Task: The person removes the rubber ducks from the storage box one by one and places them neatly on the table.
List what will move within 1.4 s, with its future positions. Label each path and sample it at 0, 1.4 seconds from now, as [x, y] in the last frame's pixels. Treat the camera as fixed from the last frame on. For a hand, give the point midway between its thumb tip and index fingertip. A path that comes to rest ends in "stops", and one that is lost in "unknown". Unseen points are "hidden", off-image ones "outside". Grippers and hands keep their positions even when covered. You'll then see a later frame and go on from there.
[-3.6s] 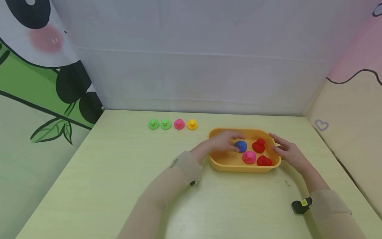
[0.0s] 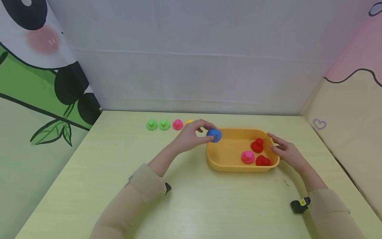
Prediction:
blue rubber duck: [214, 135] [192, 138]
left hand: [209, 133] [188, 136]

